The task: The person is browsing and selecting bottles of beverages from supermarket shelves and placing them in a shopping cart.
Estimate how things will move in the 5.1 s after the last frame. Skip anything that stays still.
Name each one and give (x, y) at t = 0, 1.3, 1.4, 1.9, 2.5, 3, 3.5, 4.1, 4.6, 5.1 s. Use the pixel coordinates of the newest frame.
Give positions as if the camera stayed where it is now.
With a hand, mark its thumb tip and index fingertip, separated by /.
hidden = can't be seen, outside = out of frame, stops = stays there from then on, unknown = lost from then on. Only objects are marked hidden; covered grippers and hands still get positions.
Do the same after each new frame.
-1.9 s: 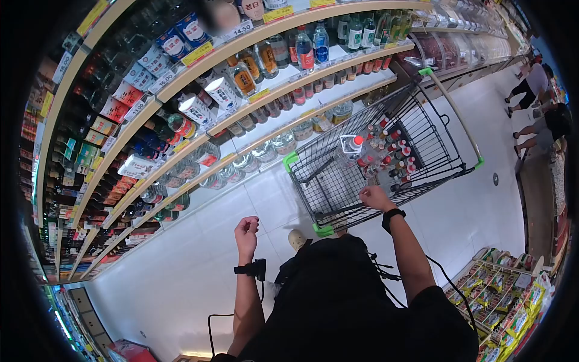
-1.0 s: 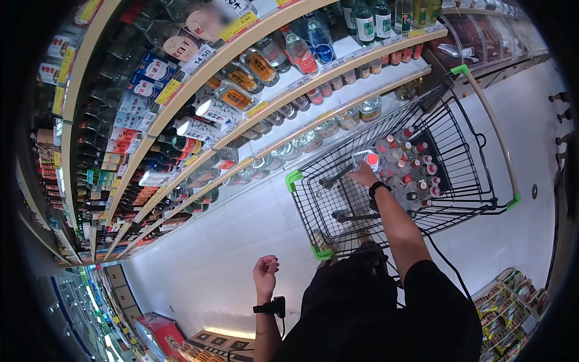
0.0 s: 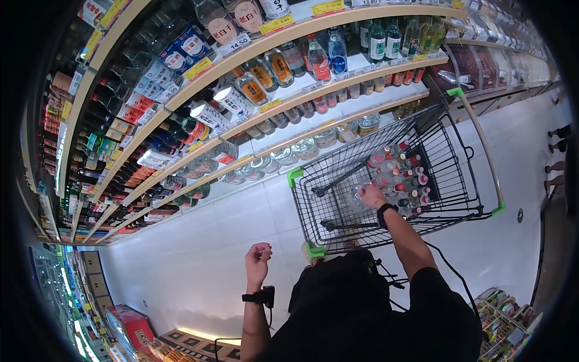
large clear rice wine jug with red cap: (363, 194) (156, 223) (143, 229) (144, 240) (175, 224) (150, 232) (139, 258) (145, 289) (228, 301) (278, 316)
left hand: (268, 247)/(268, 245) (204, 258)/(134, 235) (182, 264)/(125, 238) (140, 289)/(130, 258) (141, 289)/(141, 249) (155, 303)/(129, 260) (135, 287)/(141, 257) (154, 330)/(153, 290) outside/(175, 347) outside/(224, 337)
right hand: (359, 189)/(363, 192) (59, 253)/(77, 247) (61, 258)/(75, 251) (154, 263)/(167, 236) (203, 265)/(194, 245) (161, 301)/(157, 257) (163, 323)/(138, 293) (178, 352)/(152, 322) outside/(245, 311) (310, 340)/(278, 318)

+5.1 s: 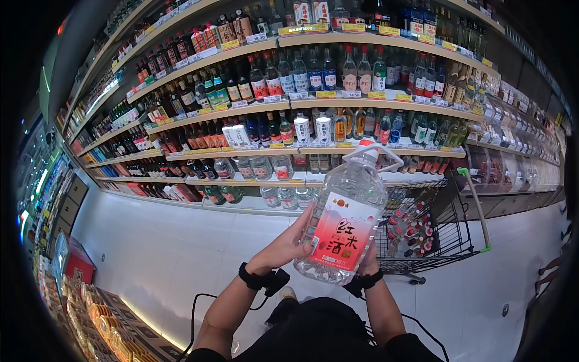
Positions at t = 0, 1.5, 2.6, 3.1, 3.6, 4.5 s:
large clear rice wine jug with red cap: (346, 220) (202, 195) (228, 166) (250, 162) (266, 161) (265, 174)
left hand: (311, 247)/(314, 205) (178, 230)/(177, 187) (232, 175)/(243, 168) unknown
right hand: (371, 231)/(345, 221) (221, 219)/(227, 194) (231, 207)/(244, 153) (262, 218)/(269, 160) (275, 205)/(291, 157) (276, 186)/(274, 189)

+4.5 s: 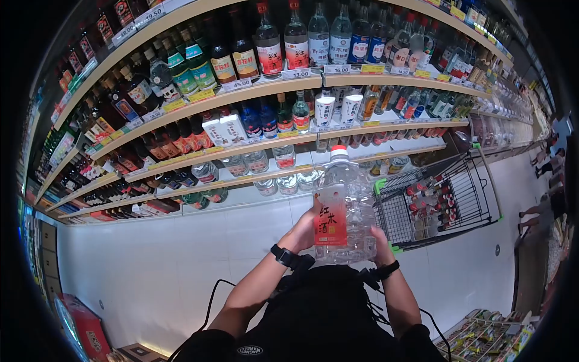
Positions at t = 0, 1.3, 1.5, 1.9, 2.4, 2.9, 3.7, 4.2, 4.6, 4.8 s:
large clear rice wine jug with red cap: (343, 210) (337, 205) (331, 205) (329, 195) (325, 185) (323, 180) (317, 160) (309, 153) (307, 150) (306, 148)
left hand: (317, 196)/(339, 207) (343, 203)/(332, 194) (336, 203)/(325, 195) (331, 199)/(320, 185) (323, 194)/(315, 175) (320, 193)/(312, 172) (314, 173)/(305, 154) (308, 166)/(297, 150) (305, 157)/(300, 148) (306, 156)/(301, 149)
right hand: (370, 227)/(350, 223) (349, 203)/(342, 204) (346, 200)/(339, 207) (333, 198)/(336, 192) (325, 193)/(330, 185) (322, 193)/(327, 179) (318, 171)/(324, 152) (311, 166)/(317, 146) (311, 158)/(317, 144) (311, 155)/(317, 144)

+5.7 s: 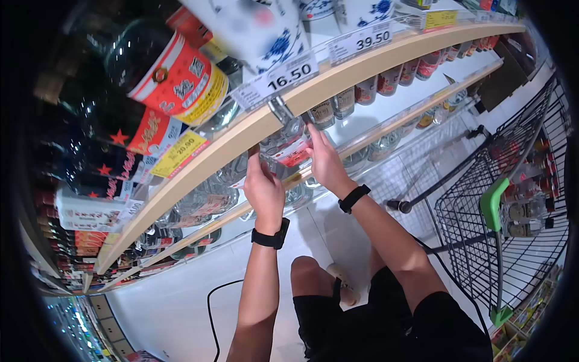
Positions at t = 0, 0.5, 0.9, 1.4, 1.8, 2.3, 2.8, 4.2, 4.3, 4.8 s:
left hand: (267, 164)/(259, 149) (280, 255)/(277, 230) (270, 360)/(260, 339) outside outside unknown
right hand: (309, 149)/(311, 125) (369, 260)/(369, 247) (463, 307)/(462, 290) unknown

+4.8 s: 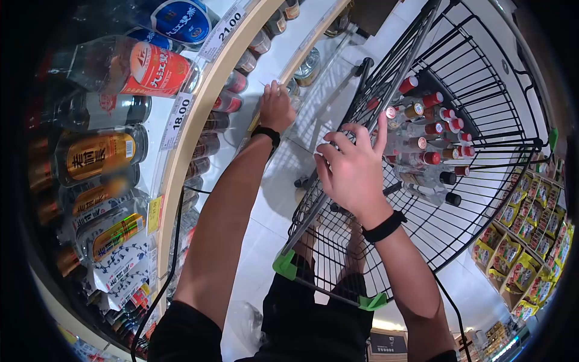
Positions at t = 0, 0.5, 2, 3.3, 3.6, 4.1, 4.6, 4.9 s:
yellow price tag: hidden hidden (270, 73) (289, 53) (293, 56) (293, 55) (292, 59) (298, 61)
left hand: (289, 105)/(283, 86) (277, 91)/(277, 83) (268, 82)/(263, 77) (284, 65)/(281, 61) (287, 67)/(283, 64) (289, 65)/(286, 62) (287, 66)/(282, 61) (287, 68)/(288, 60)

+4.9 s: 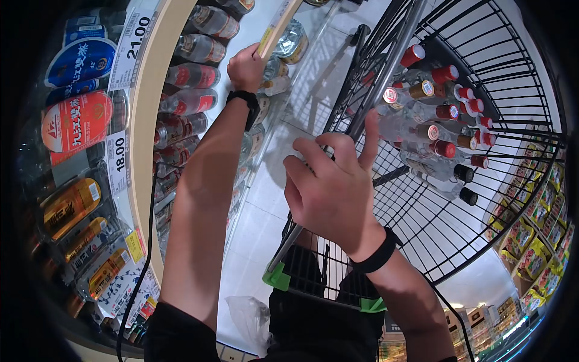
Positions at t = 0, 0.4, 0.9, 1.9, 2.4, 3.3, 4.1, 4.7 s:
shopping cart with green corners: (423, 161) (423, 161) (423, 161) (423, 161) (423, 161) (426, 167) (448, 132) (460, 124)
small clear bottle with black cap: (447, 187) (447, 187) (447, 187) (447, 187) (440, 195) (358, 266) (360, 238) (382, 238)
left hand: (257, 51)/(257, 42) (242, 63)/(236, 49) (244, 168)/(250, 158) (469, 209)/(485, 189) (457, 222)/(467, 213) (365, 308)/(369, 306) (370, 280)/(363, 274) (394, 277)/(393, 274)
right hand: (295, 178)/(297, 167) (295, 178)/(299, 171) (302, 191)/(303, 186) (451, 289)/(451, 278) (461, 292)/(464, 282) (455, 249)/(468, 232) (494, 217)/(509, 195) (409, 286)/(410, 266)

